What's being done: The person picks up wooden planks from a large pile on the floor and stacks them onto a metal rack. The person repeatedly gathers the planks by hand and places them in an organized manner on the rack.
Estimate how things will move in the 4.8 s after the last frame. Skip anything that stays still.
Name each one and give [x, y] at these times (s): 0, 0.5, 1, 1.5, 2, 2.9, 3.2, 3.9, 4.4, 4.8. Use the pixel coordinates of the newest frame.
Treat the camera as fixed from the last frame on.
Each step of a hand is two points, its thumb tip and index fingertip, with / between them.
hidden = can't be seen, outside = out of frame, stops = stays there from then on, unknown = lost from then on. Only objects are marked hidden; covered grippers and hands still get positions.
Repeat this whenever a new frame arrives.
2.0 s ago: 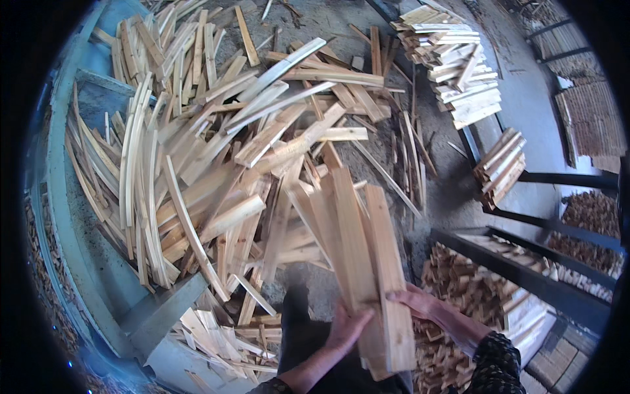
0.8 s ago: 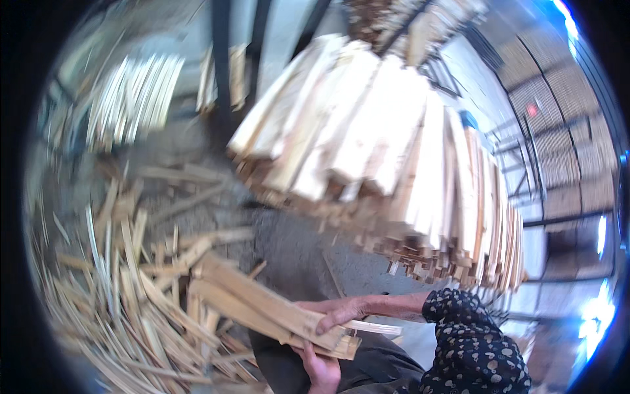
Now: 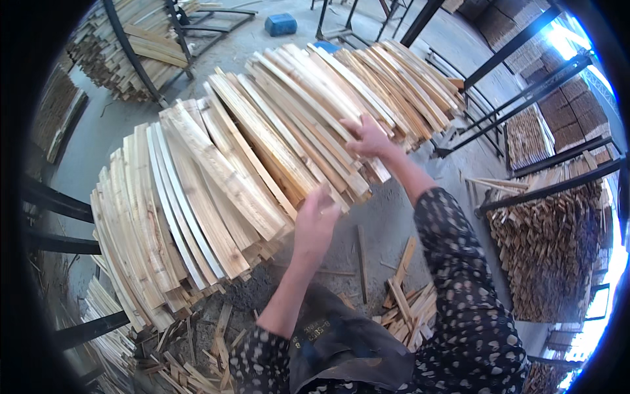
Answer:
bundle of wooden planks: hidden hidden [257, 393] [255, 385] [244, 362] [256, 360] [254, 353] [291, 348] [293, 335] [287, 337]
dark bark-edged wood strips: hidden hidden [228, 357] [228, 357] [228, 357] [228, 357] [228, 357] [228, 357] [222, 363] [212, 352]
left hand: [328, 209]/[317, 188] [253, 352]/[250, 349] [273, 386]/outside [272, 385]/outside [258, 362]/[264, 357] [256, 353]/[258, 350] [250, 344]/[255, 341] [298, 358]/[304, 344] [297, 346]/[307, 336] [291, 344]/[297, 333]
right hand: [346, 144]/[342, 116] [227, 331]/[208, 320] [239, 354]/[225, 351] [234, 365]/[224, 367] [256, 360]/[250, 354] [226, 322]/[214, 321] [241, 326]/[235, 321] [290, 353]/[297, 345] [244, 340]/[228, 338] [242, 328]/[237, 322]

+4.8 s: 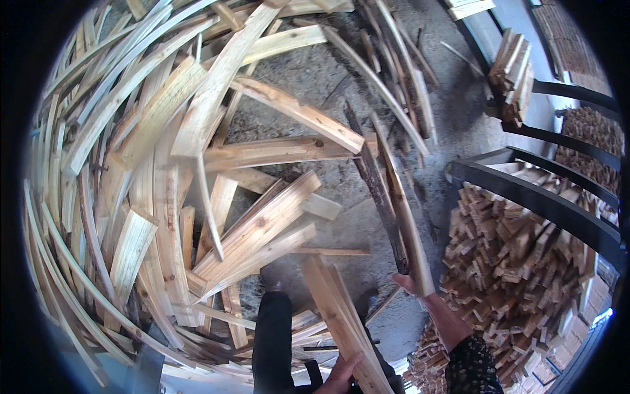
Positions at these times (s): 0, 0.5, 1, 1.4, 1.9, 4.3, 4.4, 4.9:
bundle of wooden planks: [345, 325] [349, 321] [339, 317] [345, 321] [349, 325] hidden [530, 386] hidden
dark bark-edged wood strips: [394, 202] [400, 66] [383, 99] [383, 99] [383, 99] hidden hidden hidden
knotty wooden plank: [290, 150] [290, 150] [287, 112] [363, 224] [358, 319] hidden hidden hidden
left hand: [360, 354]/[359, 348] [362, 352]/[359, 344] [366, 356]/[364, 348] [371, 354]/[361, 343] [372, 361]/[350, 349] outside outside/[518, 391] [413, 363]/[416, 354]
right hand: [393, 272]/[396, 258] [421, 134]/[434, 124] [266, 132]/[276, 128] [385, 257]/[379, 254] [369, 313]/[366, 303] outside outside/[518, 391] [471, 388]/[484, 375]

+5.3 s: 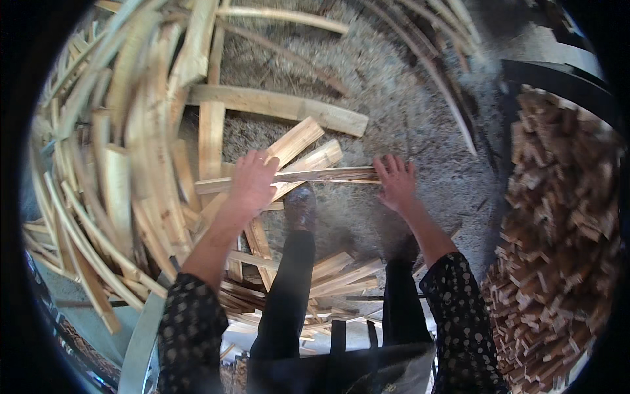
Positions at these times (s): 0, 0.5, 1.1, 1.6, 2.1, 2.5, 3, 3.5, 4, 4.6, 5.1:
thin bark-edged wood strips: [295, 178] [319, 255] outside outside outside outside hidden hidden hidden hidden hidden
bundle of pale wooden planks: [197, 44] [197, 44] [197, 44] [215, 17] [196, 130] [216, 190] [240, 191] [227, 191] [288, 98] [288, 127] [351, 204]
pair of thin wood strips: [285, 34] [285, 34] [285, 34] [292, 23] [257, 49] [309, 80] outside stops
wide plank with reddish knot: hidden hidden [96, 65] [96, 65] [96, 65] [96, 65] [96, 65] [272, 29] [226, 99] [228, 114] [386, 195]
left hand: [275, 188]/[278, 162] [290, 261]/[290, 245] [201, 140]/[178, 109] [202, 61]/[209, 64] [242, 294]/[236, 270] [269, 349]/[264, 321] [322, 341]/[310, 329] [324, 320]/[323, 303] [313, 203]/[314, 202] [297, 190]/[327, 175] [380, 260]/[361, 243]
right hand: [384, 190]/[381, 163] [409, 277]/[412, 264] [443, 100]/[453, 49] [281, 40]/[275, 10] [315, 75]/[309, 62] [353, 130]/[348, 124] [177, 27]/[198, 28] [336, 193]/[331, 162] [314, 133]/[322, 105] [333, 170]/[320, 133] [409, 269]/[400, 258]

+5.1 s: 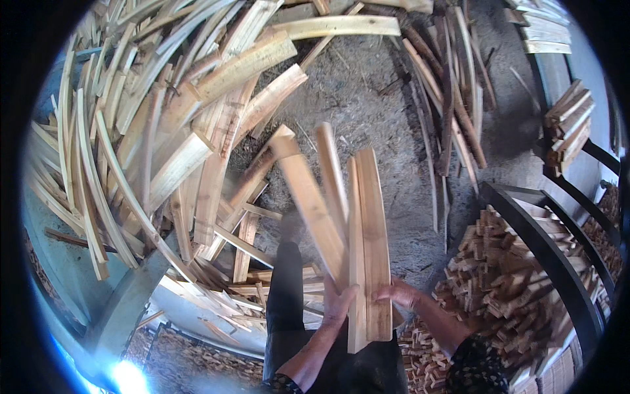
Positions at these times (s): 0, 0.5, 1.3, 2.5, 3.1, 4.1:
bundle of pale wooden planks: [349, 246] [363, 265] hidden hidden hidden hidden
wide plank with reddish knot: [370, 246] [372, 262] hidden hidden hidden hidden
left hand: [353, 285]/[340, 270] [345, 290]/[346, 290] outside [401, 357]/[404, 343] [270, 175]/[279, 166] [331, 51]/[345, 58]

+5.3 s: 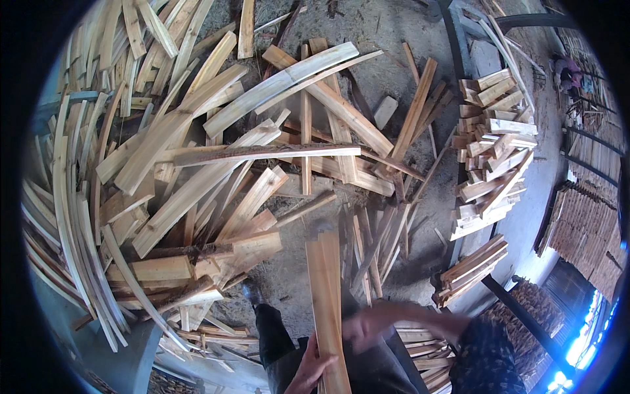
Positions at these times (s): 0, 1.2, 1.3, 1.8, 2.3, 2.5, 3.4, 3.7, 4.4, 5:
bundle of tan wooden planks: [327, 310] [302, 285] [307, 287] [302, 288] [321, 290] [307, 283] [305, 273] [299, 278] [298, 271] [334, 298]
long whitish plank: [281, 84] [281, 84] [281, 84] [281, 84] [281, 84] [281, 84] [306, 263] [298, 272] [293, 257] [308, 295]
left hand: [337, 356]/[324, 333] [327, 355]/[313, 338] [330, 355]/[316, 337] [322, 357]/[307, 340] [324, 352]/[308, 333] [324, 349]/[308, 330] [314, 349]/[302, 332] [309, 355]/[297, 340] [309, 341]/[299, 329] [301, 346]/[295, 328]
right hand: [356, 340]/[341, 320] [370, 241]/[371, 234] [365, 318]/[371, 298] [343, 235]/[351, 217] [352, 354]/[353, 339] [345, 314]/[337, 290] [321, 354]/[335, 320] [340, 289]/[335, 277] [356, 202]/[362, 176] [345, 336]/[337, 325]

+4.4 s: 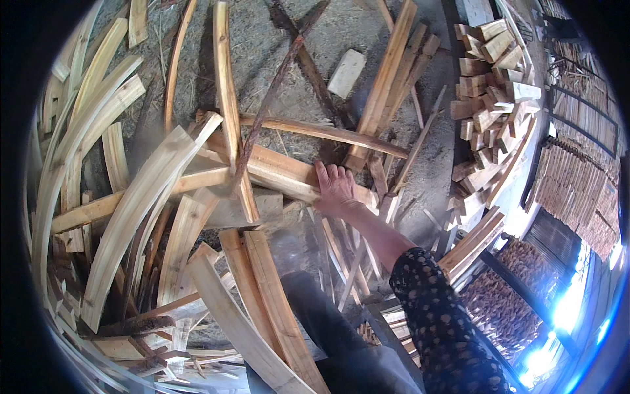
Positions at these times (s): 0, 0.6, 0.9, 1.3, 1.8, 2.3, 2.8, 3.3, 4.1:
bundle of tan wooden planks: [261, 315] [306, 365] outside outside outside outside outside outside hidden
long whitish plank: [241, 330] [271, 387] [268, 393] outside [255, 390] outside hidden hidden hidden
left hand: [296, 383]/[283, 366] outside/[278, 372] outside/[264, 374] outside/[260, 382] outside outside outside outside [249, 216]/[229, 201]
right hand: [319, 203]/[321, 166] [333, 387]/[323, 365] [296, 385]/[282, 375] [287, 393]/[272, 387] outside outside outside outside [340, 235]/[339, 212]

